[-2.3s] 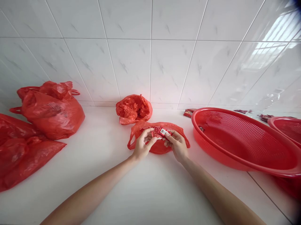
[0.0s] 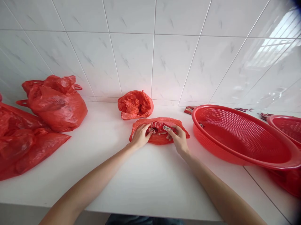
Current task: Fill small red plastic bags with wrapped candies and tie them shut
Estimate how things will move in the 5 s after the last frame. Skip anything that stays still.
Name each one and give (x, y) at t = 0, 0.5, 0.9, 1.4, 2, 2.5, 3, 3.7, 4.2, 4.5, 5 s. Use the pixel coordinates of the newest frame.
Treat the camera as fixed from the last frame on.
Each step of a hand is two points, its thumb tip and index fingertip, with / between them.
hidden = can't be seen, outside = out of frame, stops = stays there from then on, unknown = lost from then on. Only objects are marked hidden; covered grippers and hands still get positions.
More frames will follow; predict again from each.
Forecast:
red candy packet with white label: (166, 128) (166, 129) (168, 128) (166, 130) (164, 133) (163, 134) (162, 135) stops
orange-red candy with gold print: hidden hidden (154, 125) (156, 127) (159, 132) (157, 132) (155, 132) (156, 130) (159, 130) stops
left hand: (151, 132)/(152, 124) (151, 128)/(152, 126) (153, 125)/(156, 124) (154, 129)/(153, 124) (156, 135)/(161, 132) (157, 141)/(164, 142) (153, 136)/(157, 126) (158, 132)/(155, 126) (156, 130)/(155, 125) (157, 129)/(155, 124) (161, 131)/(160, 125)
right hand: (167, 128)/(169, 128) (167, 128)/(169, 129) (169, 127)/(171, 129) (167, 129)/(167, 127) (165, 128)/(163, 132) (163, 131)/(162, 135) (162, 133)/(163, 133) (162, 131)/(160, 134) (163, 130)/(162, 135) (162, 132)/(160, 136) (162, 133)/(163, 138)

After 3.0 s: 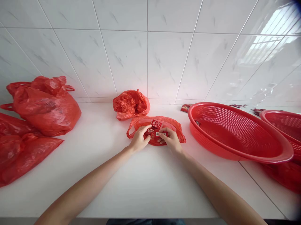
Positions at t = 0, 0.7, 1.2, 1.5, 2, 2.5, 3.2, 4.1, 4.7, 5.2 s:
orange-red candy with gold print: (151, 132) (153, 130) (155, 130) stops
left hand: (150, 136)/(153, 126) (154, 132)/(151, 126) (153, 130)/(151, 125) (153, 129)/(151, 124) (157, 131)/(156, 125) (155, 130)/(154, 125) (155, 130)/(154, 126) (153, 126)/(151, 124) (156, 126)/(155, 123) (157, 132)/(157, 126)

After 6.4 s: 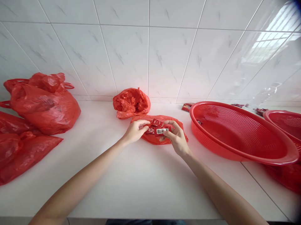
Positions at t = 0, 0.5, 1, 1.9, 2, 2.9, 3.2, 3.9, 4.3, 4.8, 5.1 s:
red candy packet with white label: (162, 131) (159, 127) (159, 127) (159, 127) (158, 128) (157, 124) (158, 126) (156, 129) (156, 129) (156, 129) hidden
left hand: (150, 127)/(151, 123) (156, 127)/(158, 124) (156, 128)/(157, 124) (156, 127)/(157, 125) (156, 127)/(157, 125) (155, 127)/(158, 126) (155, 127)/(158, 125) (149, 125)/(149, 118) (140, 125)/(143, 119) (141, 131)/(143, 121) (128, 106)/(129, 101)
right hand: (163, 131)/(165, 124) (161, 134)/(161, 124) (162, 132)/(161, 129) (162, 131)/(162, 131) (162, 131)/(161, 131) (165, 127)/(165, 132) (165, 127)/(164, 133) (165, 126)/(161, 126) (166, 131)/(162, 130) (172, 132)/(172, 122) (171, 130)/(176, 116)

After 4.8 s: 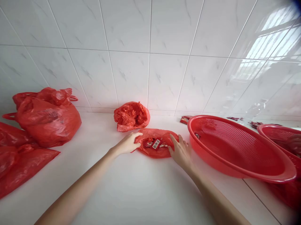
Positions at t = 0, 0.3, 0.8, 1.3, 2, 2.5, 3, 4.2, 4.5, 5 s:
small red plastic bag with candies: (156, 143) (154, 140) (149, 146) (148, 144) (153, 161) (169, 152) (169, 171) (168, 163) (167, 163) (158, 156)
left hand: (140, 144)/(143, 134) (130, 120)/(130, 115) (168, 163)/(169, 144) (154, 125)/(155, 121) (167, 124)/(170, 112) (144, 118)/(150, 101) (162, 115)/(170, 109) (168, 135)/(168, 136) (161, 131)/(165, 123) (143, 122)/(142, 119)
right hand: (171, 145)/(171, 135) (171, 144)/(174, 130) (170, 138)/(168, 126) (158, 150)/(164, 127) (159, 142)/(155, 133) (178, 113)/(181, 122) (165, 129)/(171, 140) (167, 126)/(163, 133) (165, 130)/(163, 135) (171, 142)/(167, 146)

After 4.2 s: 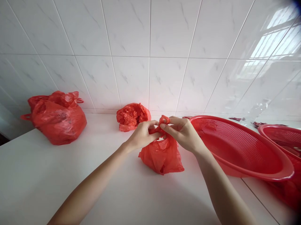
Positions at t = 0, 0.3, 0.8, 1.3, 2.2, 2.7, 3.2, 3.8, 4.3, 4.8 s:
small red plastic bag with candies: (161, 155) (160, 155) (152, 150) (150, 147) (158, 160) (81, 161) outside (15, 164) stops
empty small red plastic bag: hidden hidden hidden hidden hidden hidden hidden (130, 114) (132, 107) (161, 129)
left hand: (164, 133)/(165, 134) (158, 129)/(162, 122) (143, 121)/(142, 119) (131, 124)/(129, 122) (163, 154)/(164, 137) unknown
right hand: (162, 124)/(160, 131) (161, 128)/(159, 132) (166, 138)/(163, 143) (178, 141)/(176, 146) (162, 136)/(160, 138) (194, 118)/(190, 121) (185, 125)/(181, 124) (179, 130)/(174, 129) (171, 128)/(166, 122) (166, 119)/(170, 124)

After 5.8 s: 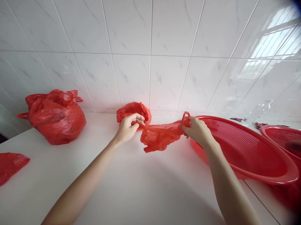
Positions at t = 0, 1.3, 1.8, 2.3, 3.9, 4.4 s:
empty small red plastic bag: (160, 136) (155, 146) (153, 146) (154, 141) (155, 148) (154, 146)
left hand: (137, 125)/(144, 122) (137, 153)/(136, 152) (135, 154)/(136, 150) (144, 145)/(146, 148) unknown
right hand: (181, 125)/(184, 127) (158, 147)/(162, 154) (166, 156)/(166, 147) (167, 144)/(165, 149) (178, 150)/(169, 147) (170, 147)/(167, 148)

